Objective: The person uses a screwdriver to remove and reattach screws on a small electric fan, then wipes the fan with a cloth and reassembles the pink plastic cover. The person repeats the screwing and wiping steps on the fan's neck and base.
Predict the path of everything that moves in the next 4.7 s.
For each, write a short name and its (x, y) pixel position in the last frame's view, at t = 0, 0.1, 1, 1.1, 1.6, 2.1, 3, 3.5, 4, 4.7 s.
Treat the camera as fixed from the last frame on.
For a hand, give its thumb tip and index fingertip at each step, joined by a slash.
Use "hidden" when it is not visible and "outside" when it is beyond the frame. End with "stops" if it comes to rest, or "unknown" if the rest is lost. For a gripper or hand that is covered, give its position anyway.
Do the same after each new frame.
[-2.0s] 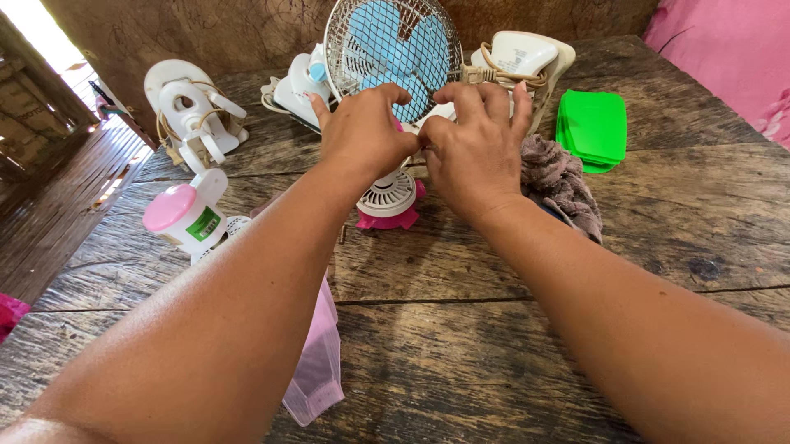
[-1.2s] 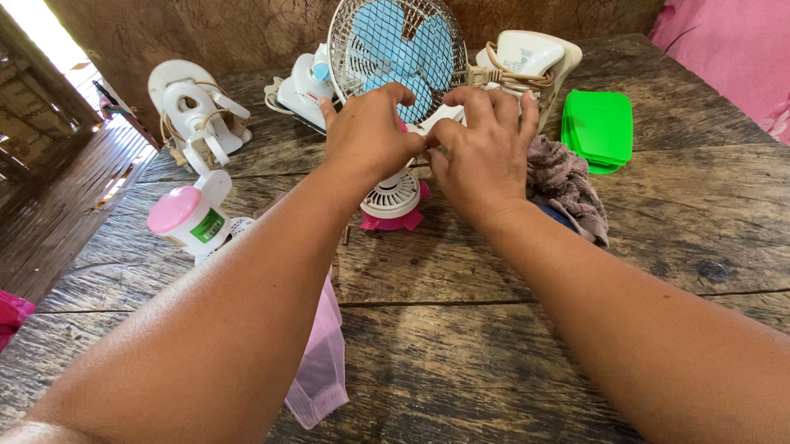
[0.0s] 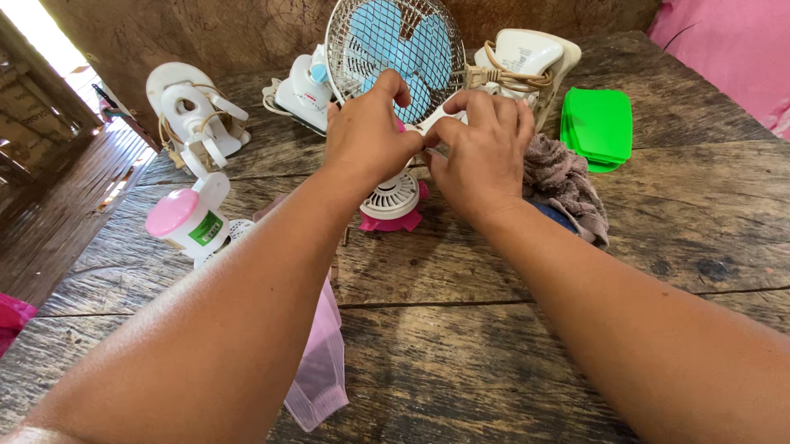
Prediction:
white and pink clip fan: (393, 184) (393, 185) (390, 177) (390, 176) (384, 177) (368, 176) (361, 150) stops
screwdriver with dark blue handle: (549, 212) (549, 212) (505, 194) (505, 195) (504, 199) (504, 199) (504, 199) (502, 200) (520, 148) (518, 161)
left hand: (418, 141)/(400, 105) (416, 145)/(401, 106) (415, 142)/(392, 112) (410, 141)/(390, 110) (398, 137)/(378, 112) (381, 137)/(362, 113) (372, 114)/(351, 91) stops
right hand: (438, 157)/(434, 148) (438, 155)/(436, 148) (519, 231)/(524, 192) (527, 227)/(527, 194) (509, 139)/(541, 71) (484, 125)/(502, 53) (476, 115)/(476, 76) (522, 237)/(511, 192) (555, 169)/(548, 139) (557, 184)/(547, 153)

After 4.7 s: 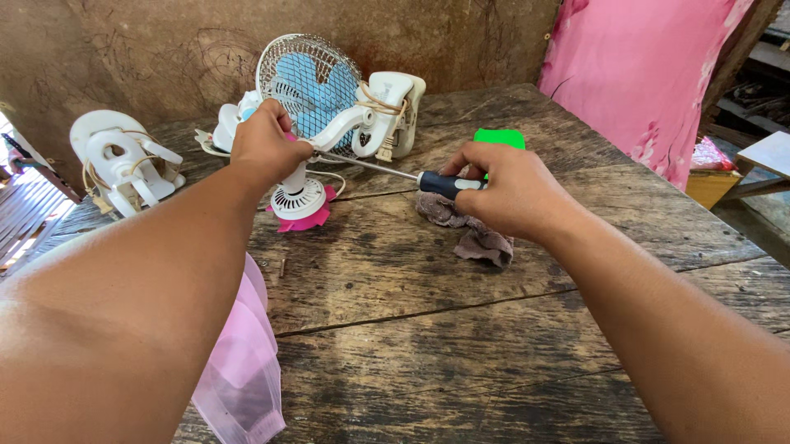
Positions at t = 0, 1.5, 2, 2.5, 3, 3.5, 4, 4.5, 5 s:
screwdriver with dark blue handle: (430, 181) (429, 186) (433, 184) (431, 176) (435, 159) (423, 181) (430, 180) (436, 184) (435, 199)
left hand: (306, 153)/(282, 133) (307, 154)/(283, 134) (307, 154)/(282, 135) (308, 155)/(283, 134) (312, 155)/(286, 135) (310, 157)/(284, 137) (318, 139)/(296, 131) (322, 157)/(300, 149) (321, 153)/(300, 148)
right hand: (462, 198)/(453, 175) (467, 207)/(457, 180) (467, 198)/(456, 174) (460, 202)/(452, 170) (456, 170)/(445, 153) (437, 205)/(432, 165) (440, 205)/(440, 174) (446, 205)/(445, 176) (440, 226)/(441, 190)

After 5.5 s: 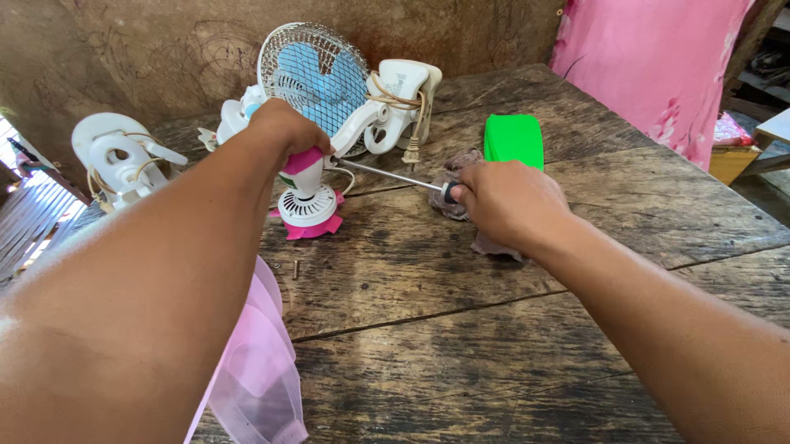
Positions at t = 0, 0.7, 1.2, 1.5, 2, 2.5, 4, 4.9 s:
screwdriver with dark blue handle: (451, 191) (446, 197) (445, 197) (446, 201) (440, 195) (441, 201) (421, 224) (429, 220)
left hand: (328, 151)/(303, 146) (329, 153)/(305, 141) (323, 142)/(306, 120) (322, 138)/(304, 121) (316, 137)/(300, 120) (316, 135)/(297, 124) (318, 134)/(296, 126) (304, 125)/(296, 129)
right hand: (453, 194)/(470, 198) (446, 205)/(448, 194) (443, 204)/(441, 189) (434, 223)/(436, 194) (433, 202)/(430, 188) (434, 218)/(436, 196) (415, 234)/(425, 224) (437, 237)/(425, 212)

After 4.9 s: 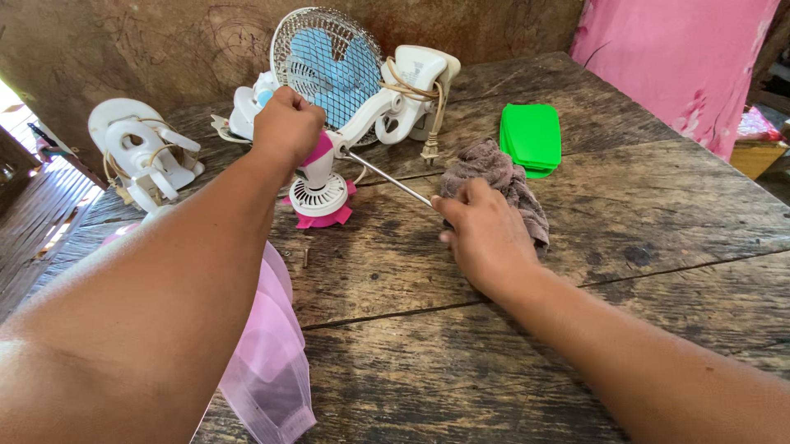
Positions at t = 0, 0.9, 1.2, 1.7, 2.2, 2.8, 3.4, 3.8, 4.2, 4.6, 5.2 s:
screwdriver with dark blue handle: (442, 211) (453, 194) (449, 196) (449, 204) (449, 215) (449, 195) (453, 196) (447, 191) (449, 211) (440, 217) (444, 198)
left hand: (315, 112)/(307, 116) (317, 115)/(303, 116) (317, 115)/(303, 118) (318, 116)/(303, 118) (315, 117)/(302, 120) (316, 116)/(303, 118) (316, 117)/(303, 117) (317, 118)/(303, 118) (315, 116)/(303, 115) (314, 116)/(301, 114) (343, 148)/(310, 101)
right hand: (450, 229)/(438, 203) (445, 212)/(448, 188) (440, 199)/(438, 194) (437, 224)/(433, 194) (435, 217)/(422, 200) (443, 216)/(441, 188) (445, 205)/(428, 185) (443, 208)/(450, 191) (438, 196)/(434, 207) (421, 211)/(421, 216) (422, 221)/(437, 192)

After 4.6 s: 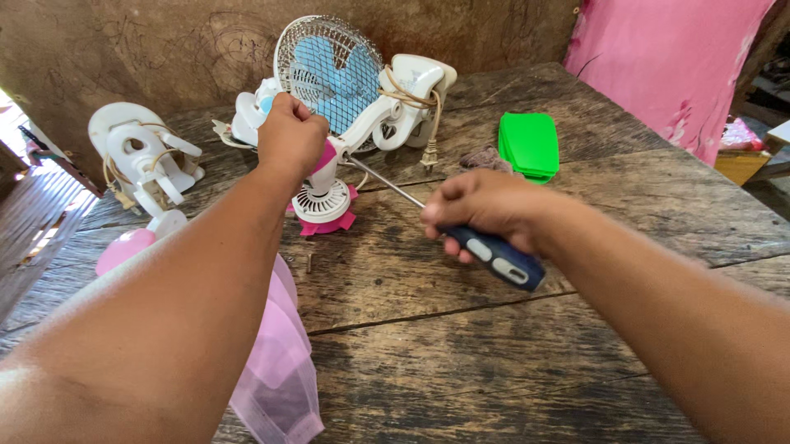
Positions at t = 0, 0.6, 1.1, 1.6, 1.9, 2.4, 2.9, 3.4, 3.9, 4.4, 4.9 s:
screwdriver with dark blue handle: (443, 223) (448, 205) (434, 207) (453, 205) (452, 188) (453, 215) (455, 198) (452, 205) (451, 209) (454, 208) (444, 208)
left hand: (317, 122)/(305, 120) (346, 154)/(314, 107) (350, 150)/(313, 109) (350, 150)/(312, 107) (348, 151)/(311, 108) (317, 127)/(309, 110) (345, 152)/(311, 110) (344, 149)/(310, 114) (318, 129)/(305, 114) stops
right hand: (424, 218)/(424, 222) (426, 227)/(441, 199) (428, 218)/(420, 195) (440, 222)/(417, 184) (448, 205)/(450, 180) (444, 195)/(437, 204) (455, 220)/(451, 198) (442, 206)/(453, 191) (439, 225)/(446, 211) (441, 222)/(448, 208) (437, 208)/(438, 207)

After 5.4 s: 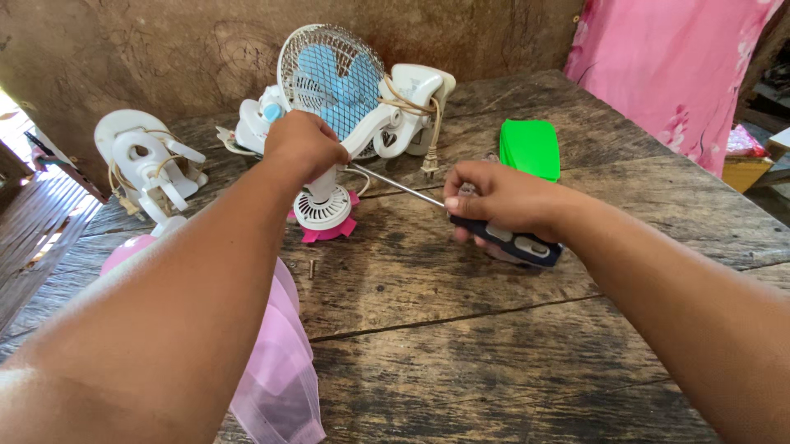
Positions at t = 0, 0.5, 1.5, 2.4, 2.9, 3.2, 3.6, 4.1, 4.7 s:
screwdriver with dark blue handle: (456, 213) (460, 200) (458, 214) (456, 214) (462, 196) (453, 223) (460, 207) (452, 220) (460, 215)
left hand: (344, 161)/(332, 150) (343, 158)/(333, 149) (346, 160)/(317, 151) (344, 164)/(316, 154) (346, 159)/(319, 152) (347, 160)/(317, 153) (346, 160)/(321, 153) (344, 159)/(328, 150) (344, 161)/(327, 151)
right hand: (445, 205)/(446, 207) (463, 225)/(481, 206) (455, 235)/(471, 214) (453, 228)/(456, 209) (457, 202)/(471, 196) (448, 200)/(457, 216) (454, 221)/(467, 198) (447, 205)/(451, 206) (457, 233)/(469, 212)

